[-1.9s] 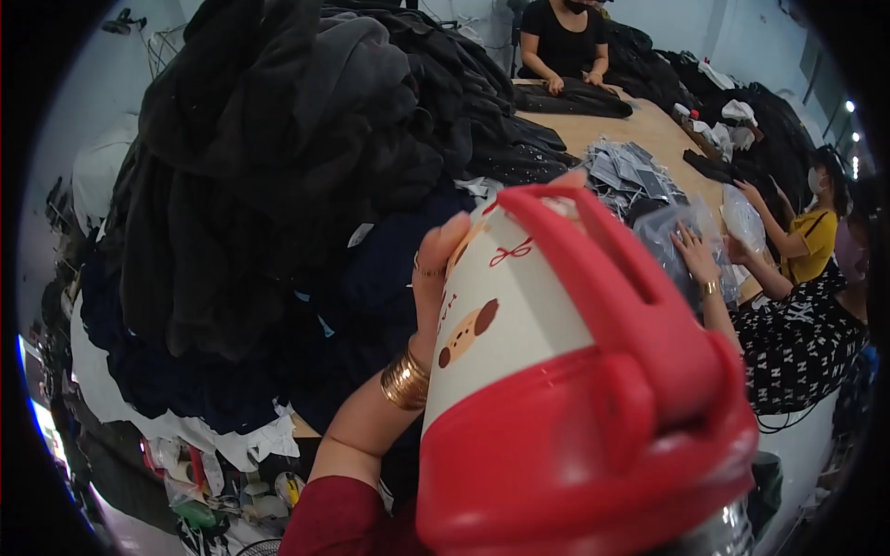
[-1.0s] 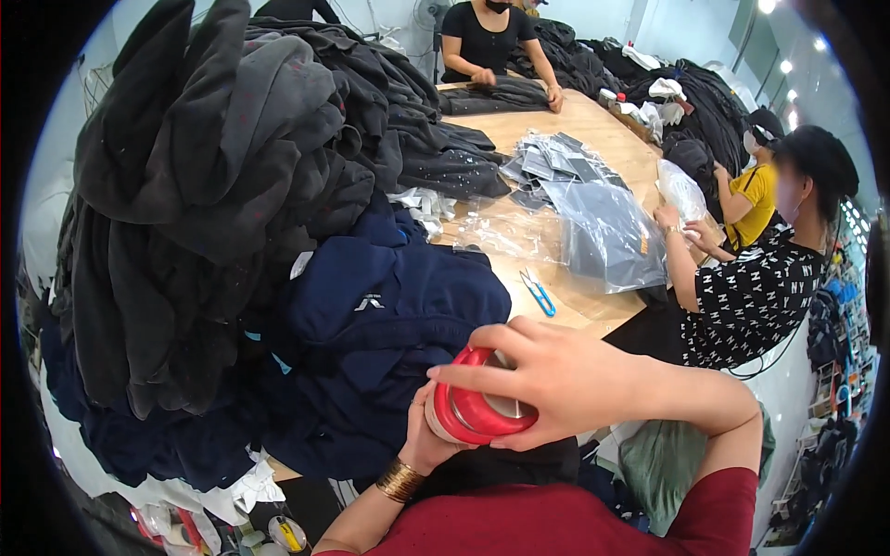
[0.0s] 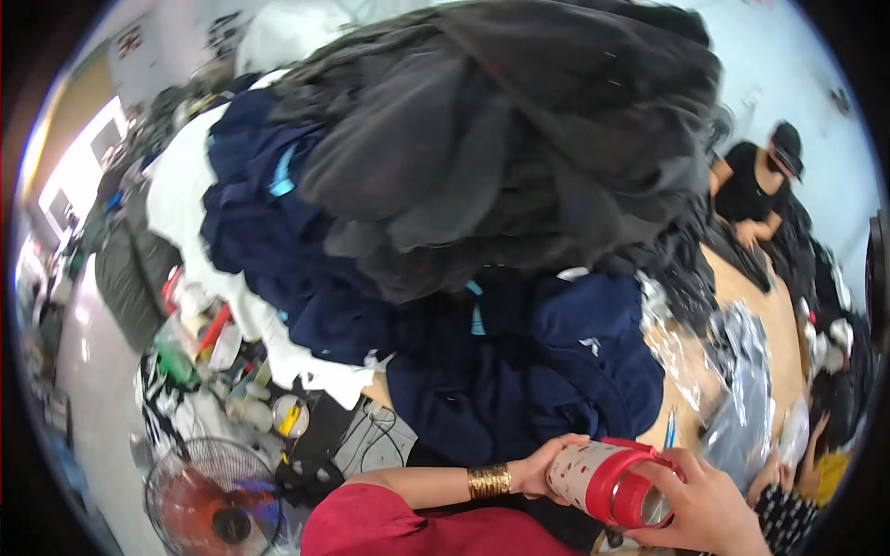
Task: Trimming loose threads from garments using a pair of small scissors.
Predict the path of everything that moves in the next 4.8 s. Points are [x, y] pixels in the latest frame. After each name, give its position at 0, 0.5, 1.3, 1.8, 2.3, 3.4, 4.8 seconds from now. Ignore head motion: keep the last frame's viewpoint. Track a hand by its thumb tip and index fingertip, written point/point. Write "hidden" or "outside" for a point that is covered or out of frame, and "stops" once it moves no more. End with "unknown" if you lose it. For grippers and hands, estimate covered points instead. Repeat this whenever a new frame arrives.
red and cream thermos: [591, 480] [598, 463] [574, 466] [600, 474] [620, 472] [599, 491] [726, 515]
red thermos lid: [645, 496] [654, 488] [649, 489] [678, 493] [696, 484] [667, 513] [759, 536]
left hand: [582, 435]/[598, 459] [594, 425]/[611, 447] [575, 429]/[594, 448] [603, 438]/[624, 458] [606, 431]/[626, 450] [608, 455]/[618, 478] [683, 399]/[684, 398]
right hand: [635, 536]/[650, 461] [662, 525]/[647, 476] [642, 528]/[628, 490] [662, 522]/[692, 465] [691, 497]/[725, 454] [645, 542]/[675, 482] [737, 544]/[775, 538]

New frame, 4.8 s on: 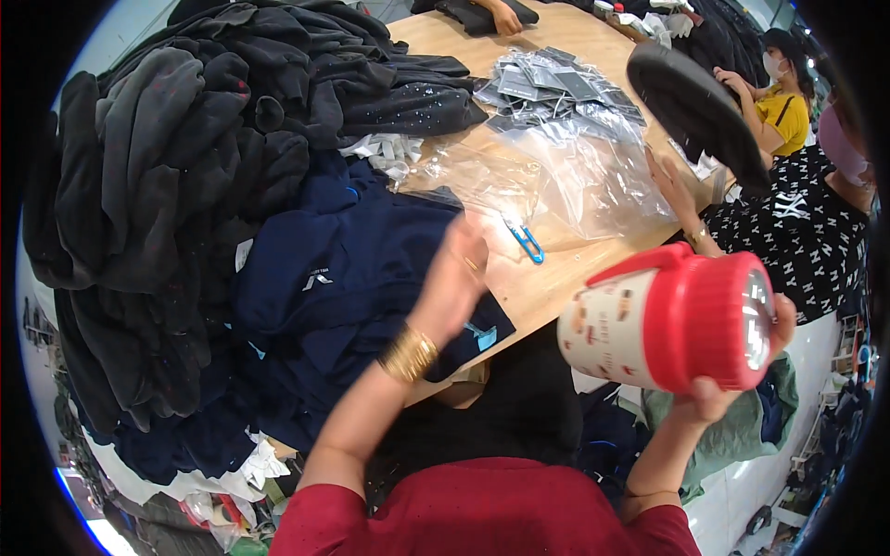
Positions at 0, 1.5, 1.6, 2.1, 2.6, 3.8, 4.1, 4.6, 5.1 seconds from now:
red and cream thermos: [642, 327] [768, 373] [774, 360] [631, 284] [437, 371] [428, 357] [421, 363] [401, 472] outside
red thermos lid: [737, 320] [858, 381] hidden [762, 168] [562, 381] [439, 323] [430, 338] [400, 467] outside
clear plastic carry bag: [473, 181] [450, 240] [495, 294] [508, 331] [444, 350] [449, 355] [495, 326] [504, 399] [316, 541]
left hand: [465, 224]/[479, 214] [486, 32]/[489, 32] [500, 141]/[499, 138] [451, 280]/[467, 295] [371, 300]/[393, 308] [354, 267]/[398, 277] [373, 265]/[389, 278] [402, 456]/[385, 422] [235, 551]/[240, 549]

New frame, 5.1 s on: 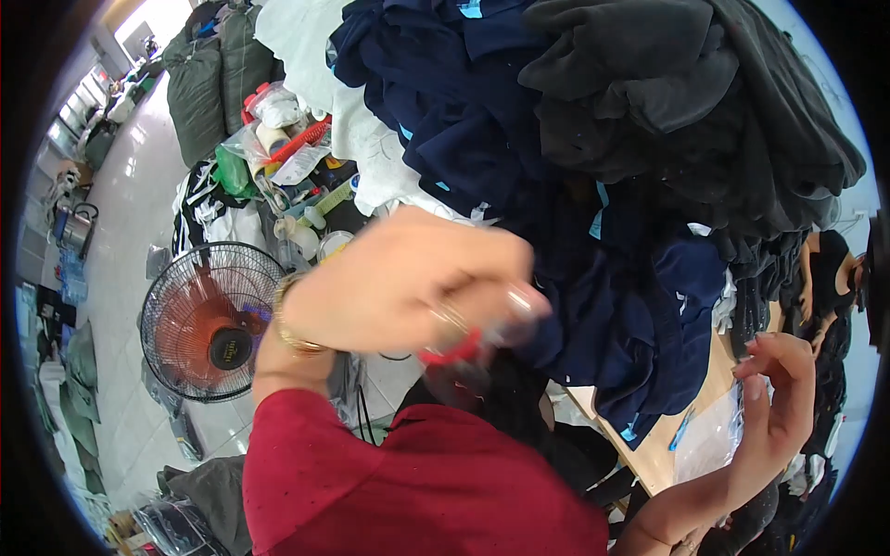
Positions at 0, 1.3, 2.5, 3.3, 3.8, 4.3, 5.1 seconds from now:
red and cream thermos: [456, 364] [329, 204] hidden hidden hidden hidden hidden
red thermos lid: [452, 345] [327, 188] hidden hidden hidden hidden hidden
clear plastic carry bag: [466, 375] [319, 201] hidden hidden hidden hidden hidden
blue thread snips: [680, 431] [680, 431] [680, 431] [636, 452] [625, 507] [638, 481] [618, 443]
navy shorts with logo: [684, 306] [684, 306] [684, 306] [684, 306] [673, 337] [691, 352] [663, 325]
left hand: [513, 307]/[490, 300] [303, 147]/[304, 153] [396, 311]/[405, 307] [570, 413]/[567, 413] [644, 421]/[640, 406] [638, 446]/[660, 444] [620, 402]/[618, 401]
right hand: [751, 375]/[762, 344] [726, 393]/[723, 392] [691, 425]/[696, 428] [635, 439]/[647, 437] [623, 497]/[622, 499] [645, 469]/[654, 465] [621, 445]/[634, 444]

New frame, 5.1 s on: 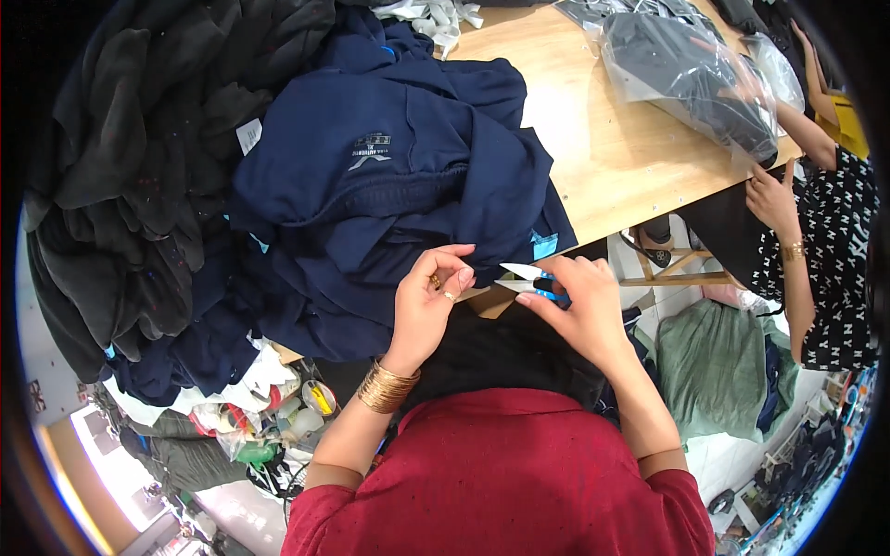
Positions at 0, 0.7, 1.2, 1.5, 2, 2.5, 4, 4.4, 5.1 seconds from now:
blue thread snips: [533, 282] [513, 281] [532, 283] [552, 325] [625, 519] hidden [532, 190] [554, 196] [520, 209]
left hand: [466, 270]/[467, 270] [475, 275]/[478, 274] [457, 294]/[455, 297] [365, 417]/[364, 397] outside outside [399, 240]/[423, 234] outside unknown
right hand: [527, 296]/[542, 268] [507, 289]/[526, 276] [526, 293]/[545, 284] [613, 282]/[635, 299] unknown

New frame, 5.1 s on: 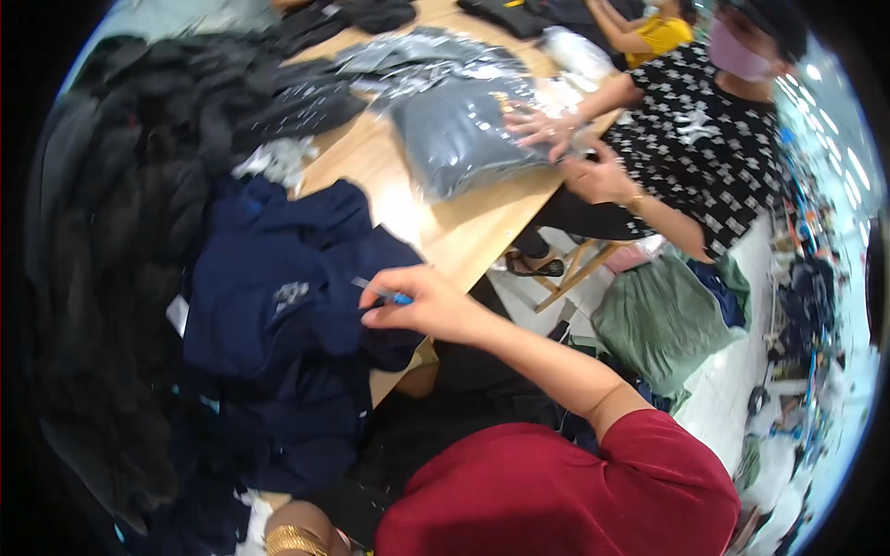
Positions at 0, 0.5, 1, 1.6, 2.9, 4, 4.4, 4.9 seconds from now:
blue thread snips: [389, 295] [360, 305] [356, 310] hidden hidden [436, 294] [438, 290] [432, 316]
navy shorts with logo: [292, 292] [307, 297] [321, 296] [358, 251] [357, 249] [302, 321] stops
right hand: [368, 322]/[369, 308] [360, 335]/[358, 317] [357, 340]/[357, 321] [336, 338]/[334, 322] [335, 339]/[334, 323] [418, 331]/[414, 318] [417, 326]/[415, 318] [408, 340]/[402, 293]

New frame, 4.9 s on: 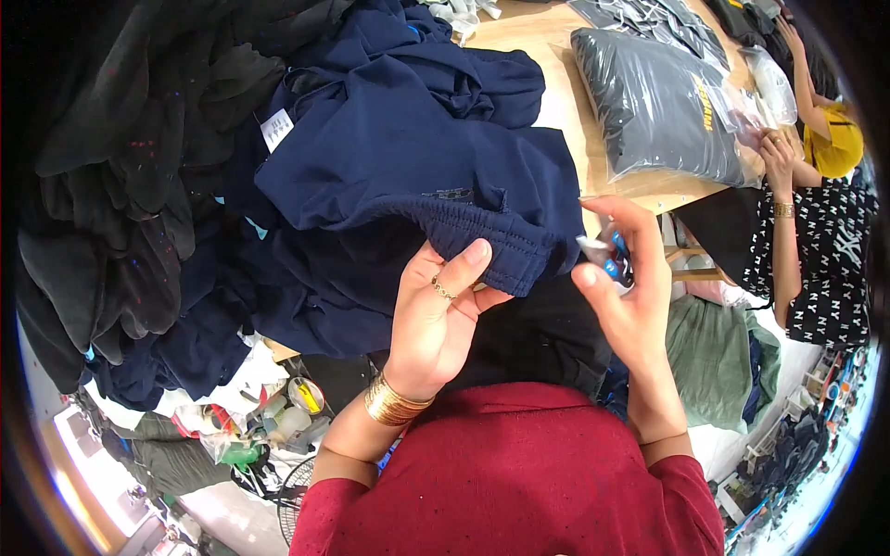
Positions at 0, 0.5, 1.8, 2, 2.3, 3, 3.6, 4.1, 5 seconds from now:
blue thread snips: [609, 257] [587, 268] [582, 264] [580, 263] [580, 263] [581, 264] [581, 265] [581, 263] [612, 300]
right hand: [565, 265]/[589, 211] [558, 281]/[583, 252] [561, 274]/[585, 251] [558, 273]/[583, 250] [559, 272]/[583, 250] [560, 276]/[585, 253] [561, 275]/[585, 254] [562, 273]/[586, 251] [566, 282]/[580, 264]

